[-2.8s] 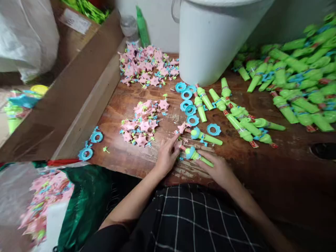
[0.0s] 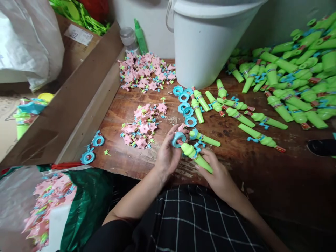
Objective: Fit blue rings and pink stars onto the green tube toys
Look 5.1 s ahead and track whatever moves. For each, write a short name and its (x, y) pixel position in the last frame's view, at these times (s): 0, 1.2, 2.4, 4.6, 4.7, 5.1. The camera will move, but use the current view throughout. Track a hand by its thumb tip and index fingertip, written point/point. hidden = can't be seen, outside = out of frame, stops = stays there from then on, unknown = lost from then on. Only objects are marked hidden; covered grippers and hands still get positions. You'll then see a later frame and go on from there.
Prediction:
green tube toy: (196, 157) (195, 148) (188, 156) hidden hidden hidden
green tube toy: (258, 136) (258, 136) (258, 136) (258, 136) (258, 136) (240, 137)
blue ring: (178, 139) (188, 143) (181, 152) hidden hidden hidden
blue ring: (191, 121) (191, 121) (191, 121) (191, 119) (194, 130) (187, 144)
pink star: (162, 107) (169, 148) (172, 149) hidden hidden hidden
left hand: (177, 131)/(181, 125) (170, 148)/(163, 134) (172, 149)/(172, 139) (195, 122)/(193, 110) (196, 132)/(196, 118) (185, 140)/(188, 136)
right hand: (197, 164)/(199, 153) (194, 152)/(192, 148) (191, 161)/(193, 156) unknown

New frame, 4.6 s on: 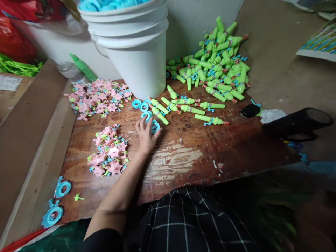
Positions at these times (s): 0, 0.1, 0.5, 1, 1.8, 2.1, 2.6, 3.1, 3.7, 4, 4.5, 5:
green tube toy: (209, 120) (209, 120) (200, 126) (162, 159) (168, 160) (168, 156) (175, 156) (174, 155) (159, 150) (165, 152) (166, 144) (166, 144)
green tube toy: (160, 115) (160, 115) (160, 115) (160, 115) (160, 115) (160, 115) (160, 115) (160, 115) (160, 115) (160, 115) (163, 114) (163, 160)
blue ring: (154, 127) (160, 135) (157, 151) (141, 151) (153, 154) (157, 155) (162, 155) (160, 153) (142, 151) (152, 153) stops
blue ring: (148, 116) (148, 116) (148, 116) (148, 116) (148, 116) (148, 116) (148, 116) (148, 116) (148, 116) (148, 116) (149, 128) (146, 157)
pink star: hidden hidden hidden hidden hidden (140, 146) (155, 151) (155, 151) (152, 152) (146, 145) stops
left hand: (160, 128)/(153, 118) (164, 136)/(158, 124) (154, 147)/(157, 142) (138, 144)/(144, 139) (95, 144)/(95, 136) (140, 149)/(133, 140) (158, 154)/(156, 143) (159, 154)/(156, 142) (157, 155)/(155, 140) (139, 135)/(141, 129) (151, 132)/(151, 133) (142, 150)/(142, 141)

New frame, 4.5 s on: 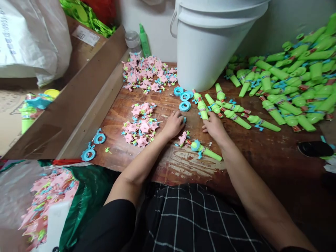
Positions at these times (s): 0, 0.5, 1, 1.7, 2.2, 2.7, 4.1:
green tube toy: (203, 111) (189, 154) (185, 152) (219, 143) (216, 137) (195, 156) (182, 145)
blue ring: (184, 119) (182, 144) (178, 146) (220, 134) (216, 128) (188, 152) (179, 144)
pink star: hidden hidden hidden hidden (135, 118) (175, 146) (175, 143)
left hand: (183, 124)/(183, 124) (182, 137)/(180, 128) (143, 147)/(148, 138) (150, 132)/(146, 123) (139, 120)/(132, 109) (175, 148)/(177, 137) (176, 149)/(179, 138)
right hand: (202, 120)/(203, 114) (186, 158)/(186, 151) (182, 154)/(183, 157) (224, 142)/(209, 145) (218, 140)/(200, 136) (194, 160)/(192, 153) (189, 155)/(192, 154)

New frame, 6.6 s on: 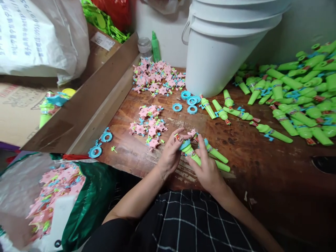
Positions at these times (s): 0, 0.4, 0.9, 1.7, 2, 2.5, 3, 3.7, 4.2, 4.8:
green tube toy: (215, 153) (215, 153) (215, 153) (215, 153) (215, 153) (215, 153) (215, 153) (215, 153) (214, 144) (213, 154)
green tube toy: (217, 164) (217, 164) (217, 164) (217, 164) (217, 164) (217, 164) (217, 164) (217, 164) (211, 148) (218, 162)
green tube toy: (193, 155) (188, 172) (192, 159) (196, 162) (201, 162) (200, 164) (199, 164) (196, 157) (207, 153) (208, 165)
blue ring: (185, 146) (178, 163) (185, 156) (189, 158) (194, 158) (193, 160) (193, 160) (190, 155) (199, 147) (202, 160)
pink star: (154, 143) (158, 140) (172, 150) (176, 148) (180, 151) (181, 153) (181, 153) (180, 150) hidden hidden
left hand: (184, 136)/(183, 129) (166, 142)/(163, 134) (173, 153)/(172, 143) (175, 152)/(177, 142) (181, 153)/(184, 143) (181, 154)/(183, 143) (181, 155)/(183, 142) (182, 152)/(182, 139) (188, 137)/(191, 129) (189, 111)/(185, 100)
right hand: (189, 156)/(200, 134) (184, 168)/(180, 163) (190, 160)/(188, 155) (194, 163)/(192, 159) (199, 164)/(197, 159) (198, 166)/(196, 160) (198, 166)/(197, 159) (196, 162)/(197, 160) (208, 156)/(211, 146) (207, 169)/(207, 166)

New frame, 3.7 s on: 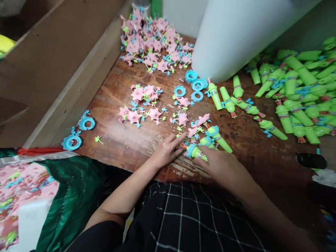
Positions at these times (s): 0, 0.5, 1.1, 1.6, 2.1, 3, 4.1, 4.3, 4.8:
green tube toy: (219, 139) (215, 139) (212, 148) hidden hidden hidden hidden hidden hidden
green tube toy: (209, 143) (214, 145) (208, 154) hidden hidden hidden hidden hidden hidden
green tube toy: (199, 153) (208, 148) (207, 160) hidden hidden hidden hidden hidden hidden
green tube toy: (272, 129) (272, 129) (272, 129) (272, 129) (272, 129) (208, 155) (215, 158) (220, 161) (216, 158)
blue ring: (192, 150) (199, 141) (202, 155) hidden hidden hidden hidden hidden hidden
blue ring: (180, 91) (180, 91) (185, 89) (183, 99) (193, 105) (213, 147) (212, 153) (217, 155) (212, 153)
pink star: hidden hidden hidden hidden hidden (189, 111) (196, 140) (195, 138) (191, 136)
left hand: (183, 147)/(185, 133) (193, 131)/(195, 121) (194, 98)/(191, 83) (186, 100)/(189, 94) (194, 106)/(200, 96) (210, 139)/(204, 127) (198, 145)/(199, 134) (194, 139)/(198, 129) (191, 141)/(194, 127)
right hand: (198, 159)/(199, 156) (208, 151)/(212, 140) (207, 164)/(207, 161) unknown

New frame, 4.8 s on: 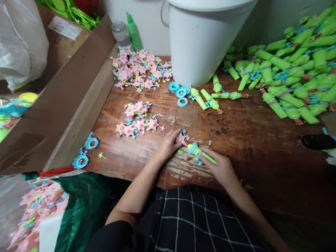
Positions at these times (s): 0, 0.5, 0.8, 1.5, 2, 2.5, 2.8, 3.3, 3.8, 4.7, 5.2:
green tube toy: (201, 153) (200, 152) (199, 151) (203, 144) (214, 143) stops
green tube toy: (227, 95) (227, 95) (227, 95) (227, 95) (215, 117) (198, 148) (188, 155) (183, 148) (195, 154) (191, 155) (201, 155)
blue ring: (193, 148) (190, 145) (189, 144) (190, 141) (201, 141) stops
blue ring: (182, 102) (182, 102) (182, 102) (182, 102) (183, 109) (175, 127) (182, 150) (175, 143) (188, 151) (186, 151) (191, 152)
pink star: (181, 138) (181, 139) (182, 139) (183, 140) (189, 135) stops
pink star: (153, 124) (153, 124) (153, 124) (153, 124) (153, 124) (153, 124) (153, 124) (153, 125) (174, 145) (176, 145) (177, 148)
left hand: (182, 143)/(183, 130) (184, 142)/(183, 129) (184, 143)/(184, 129) (183, 138)/(182, 122) (183, 112)/(182, 111) (175, 122)/(177, 124) (185, 140)/(178, 133) (155, 128)/(157, 122) (174, 148)/(176, 134) (177, 148)/(177, 134) (178, 137)/(180, 128)
right hand: (200, 156)/(198, 148) (200, 155)/(199, 148) (200, 154)/(198, 148) (201, 150)/(200, 141) unknown

